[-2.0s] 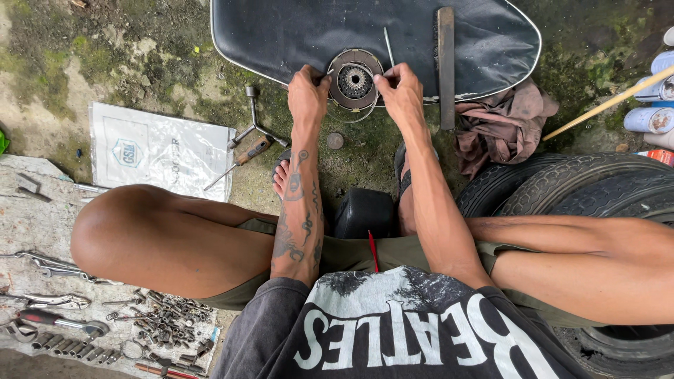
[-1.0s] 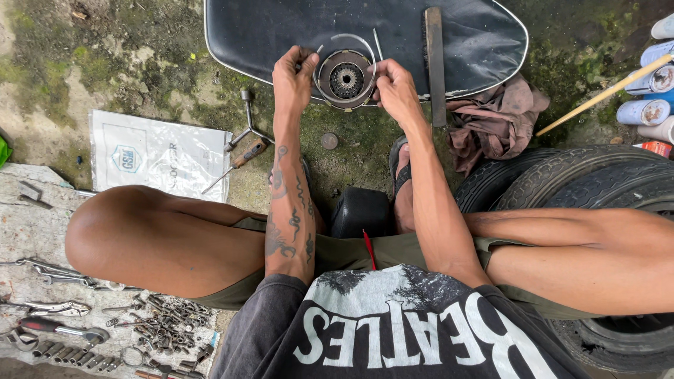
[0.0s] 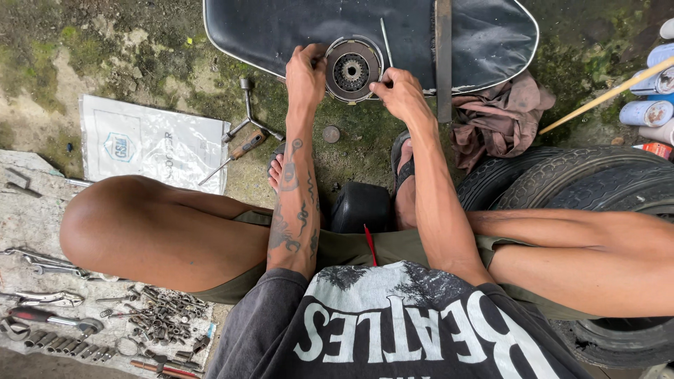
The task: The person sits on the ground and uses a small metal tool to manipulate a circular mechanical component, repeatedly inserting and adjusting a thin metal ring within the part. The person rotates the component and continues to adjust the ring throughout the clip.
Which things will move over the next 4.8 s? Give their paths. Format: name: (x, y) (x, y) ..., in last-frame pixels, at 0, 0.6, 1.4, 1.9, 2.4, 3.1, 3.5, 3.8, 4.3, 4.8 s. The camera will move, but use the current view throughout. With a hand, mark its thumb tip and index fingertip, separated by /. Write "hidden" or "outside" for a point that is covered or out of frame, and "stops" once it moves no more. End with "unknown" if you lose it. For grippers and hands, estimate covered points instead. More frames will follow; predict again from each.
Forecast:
thin split metal ring: (353, 67) (352, 70) (356, 60) (353, 70) (361, 53) (367, 56) (364, 41) (353, 38) (348, 53) (353, 67)
left hand: (320, 61)/(326, 44) (321, 67)/(324, 56) (321, 62)/(324, 58) (323, 61)/(324, 67) (332, 49)/(322, 70) (336, 54)/(342, 54) (341, 61)/(348, 64) (332, 45)/(339, 51) (383, 87)/(373, 86) (322, 69)/(323, 59)
right hand: (372, 85)/(381, 90) (368, 88)/(384, 88) (380, 71)/(379, 72) (388, 71)/(371, 69) (387, 54)/(379, 62) (398, 47)/(397, 50) (395, 49)/(398, 53) (387, 56)/(387, 53) (377, 60)/(371, 56) (380, 63)/(375, 53)

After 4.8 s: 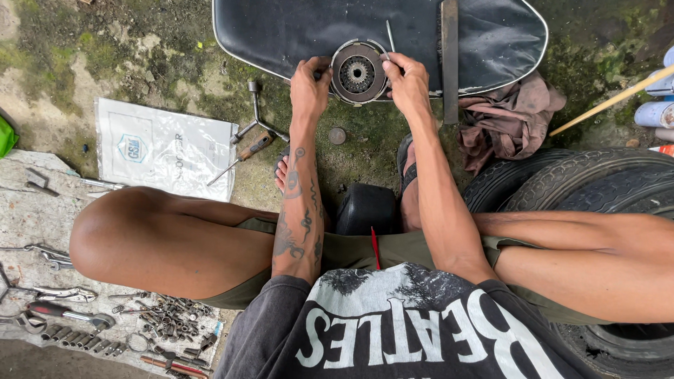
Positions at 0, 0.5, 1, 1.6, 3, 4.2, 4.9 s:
thin split metal ring: (359, 69) (358, 70) (360, 61) (358, 35) (326, 20) (317, 22) (344, 25)
small thin metal tool: (390, 38) (390, 38) (390, 38) (390, 38) (417, 12) (357, 54) (401, 31)
left hand: (329, 72)/(330, 62) (329, 73)/(329, 67) (332, 56)/(326, 56) (364, 65)/(379, 57) (360, 47)/(369, 37) (349, 45)/(354, 33) (358, 60)/(368, 62)
right hand: (386, 66)/(382, 55) (383, 65)/(388, 57) (389, 58)/(388, 51) (401, 63)/(412, 56) (411, 41)/(408, 17) (361, 67)/(356, 57) (400, 50)/(393, 44)

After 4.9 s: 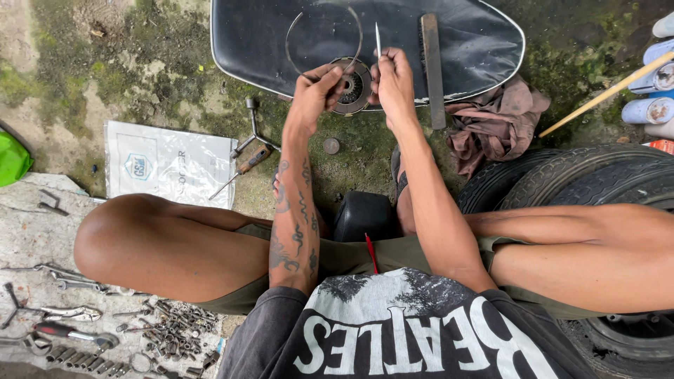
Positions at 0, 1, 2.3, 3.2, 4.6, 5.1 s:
thin split metal ring: (324, 41) (344, 78) (336, 33) (327, 34) (324, 44) (329, 38)
small thin metal tool: (378, 44) (381, 88) (367, 67) (375, 45) (362, 67) (370, 56)
left hand: (339, 72)/(349, 73) (340, 101)/(344, 109) (354, 65)/(366, 50) (349, 67)/(356, 60) (354, 72)/(358, 64) (353, 71)/(362, 66)
right hand: (379, 61)/(372, 56) (368, 84)/(363, 98) (371, 79)/(363, 75) (364, 55)/(361, 57) (366, 75)/(359, 77) (374, 62)/(366, 71)

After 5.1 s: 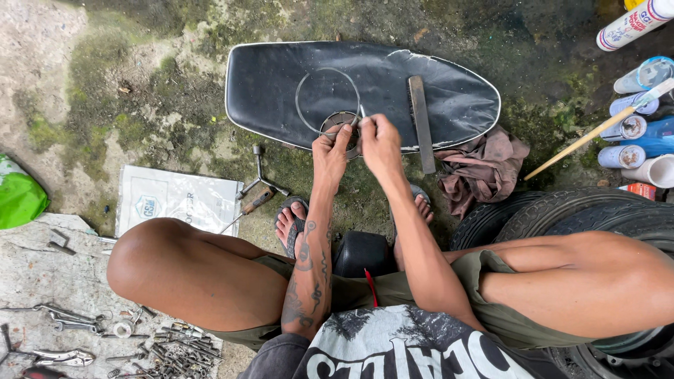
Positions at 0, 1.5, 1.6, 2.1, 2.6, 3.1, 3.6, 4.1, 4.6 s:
thin split metal ring: (327, 101) (316, 102) (321, 103) (329, 98) (346, 101) (318, 104) (322, 102) stops
small thin metal tool: (363, 113) (361, 123) (354, 127) (377, 116) (377, 116) (354, 125) stops
left hand: (349, 127)/(356, 123) (345, 124)/(357, 135) (345, 123)/(356, 130) (346, 124)/(358, 118) (356, 128)/(366, 127) (335, 124)/(346, 122) (339, 123)/(349, 121) stops
right hand: (367, 120)/(360, 127) (365, 131)/(358, 123) (359, 135)/(355, 124) (376, 124)/(369, 117) (370, 121)/(366, 127) (358, 136)/(358, 116) (356, 131)/(353, 112) stops

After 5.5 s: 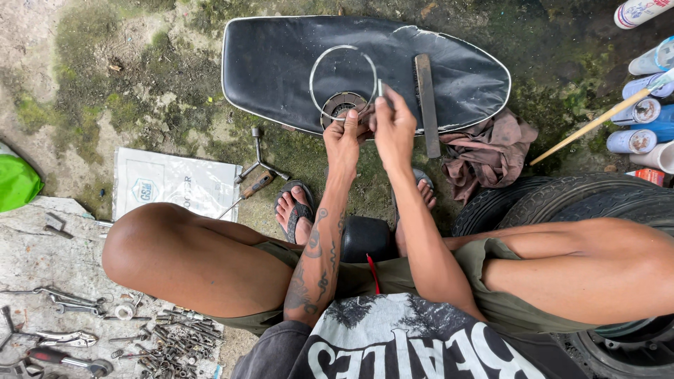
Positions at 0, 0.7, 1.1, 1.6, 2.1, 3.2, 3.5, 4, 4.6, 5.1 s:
thin split metal ring: (343, 82) (358, 86) (327, 76) (324, 82) (324, 84) (358, 84) (318, 76) (318, 80) (318, 83) (352, 83)
small thin metal tool: (380, 89) (398, 94) (386, 97) (356, 115) (360, 110) (393, 95) (366, 103) (352, 112) (351, 113) (396, 89)
left hand: (351, 110)/(361, 107) (369, 114)/(379, 125) (345, 105)/(358, 102) (344, 106)/(352, 96) (345, 109)/(352, 97) (370, 109)/(382, 117) (342, 100)/(356, 102) (342, 103)/(350, 95) (343, 108)/(350, 99) (352, 105)/(366, 112)
right hand: (376, 102)/(374, 91) (391, 102)/(383, 107) (384, 108)/(379, 98) (362, 126)/(356, 107) (366, 121)/(359, 102) (388, 105)/(380, 111) (372, 114)/(365, 103) (359, 124)/(351, 105) (361, 122)/(351, 104) (394, 102)/(388, 95)

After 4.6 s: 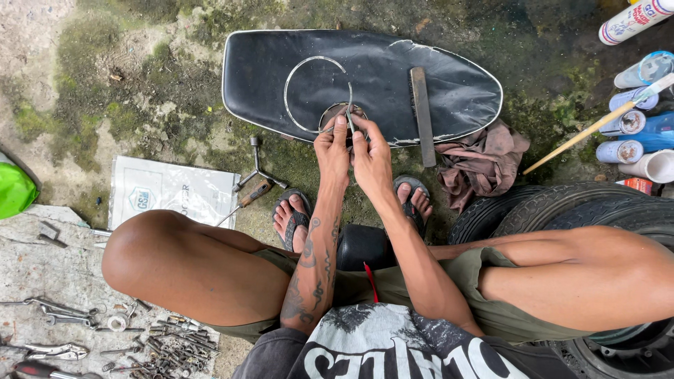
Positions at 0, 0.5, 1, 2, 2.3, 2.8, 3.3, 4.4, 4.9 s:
thin split metal ring: (318, 94) (352, 94) (359, 89) (352, 89) (355, 91) (331, 97) (324, 97) (324, 96) (329, 96)
small thin metal tool: (351, 123) (394, 100) (393, 101) (389, 106) (391, 107) (379, 108) (360, 119) stops
left hand: (343, 118)/(349, 109) (351, 115)/(365, 122) (370, 121)/(376, 115) (359, 117)/(370, 115) (378, 123)/(382, 119) (363, 117)/(364, 108) (354, 118)/(355, 105) (353, 118)/(355, 106) (358, 118)/(361, 106)
right hand: (361, 132)/(351, 114) (393, 113)/(387, 106) (388, 114)/(381, 114) (377, 121)/(375, 114) (381, 117)/(378, 116) (385, 120)/(379, 107) (367, 129)/(357, 108) stops

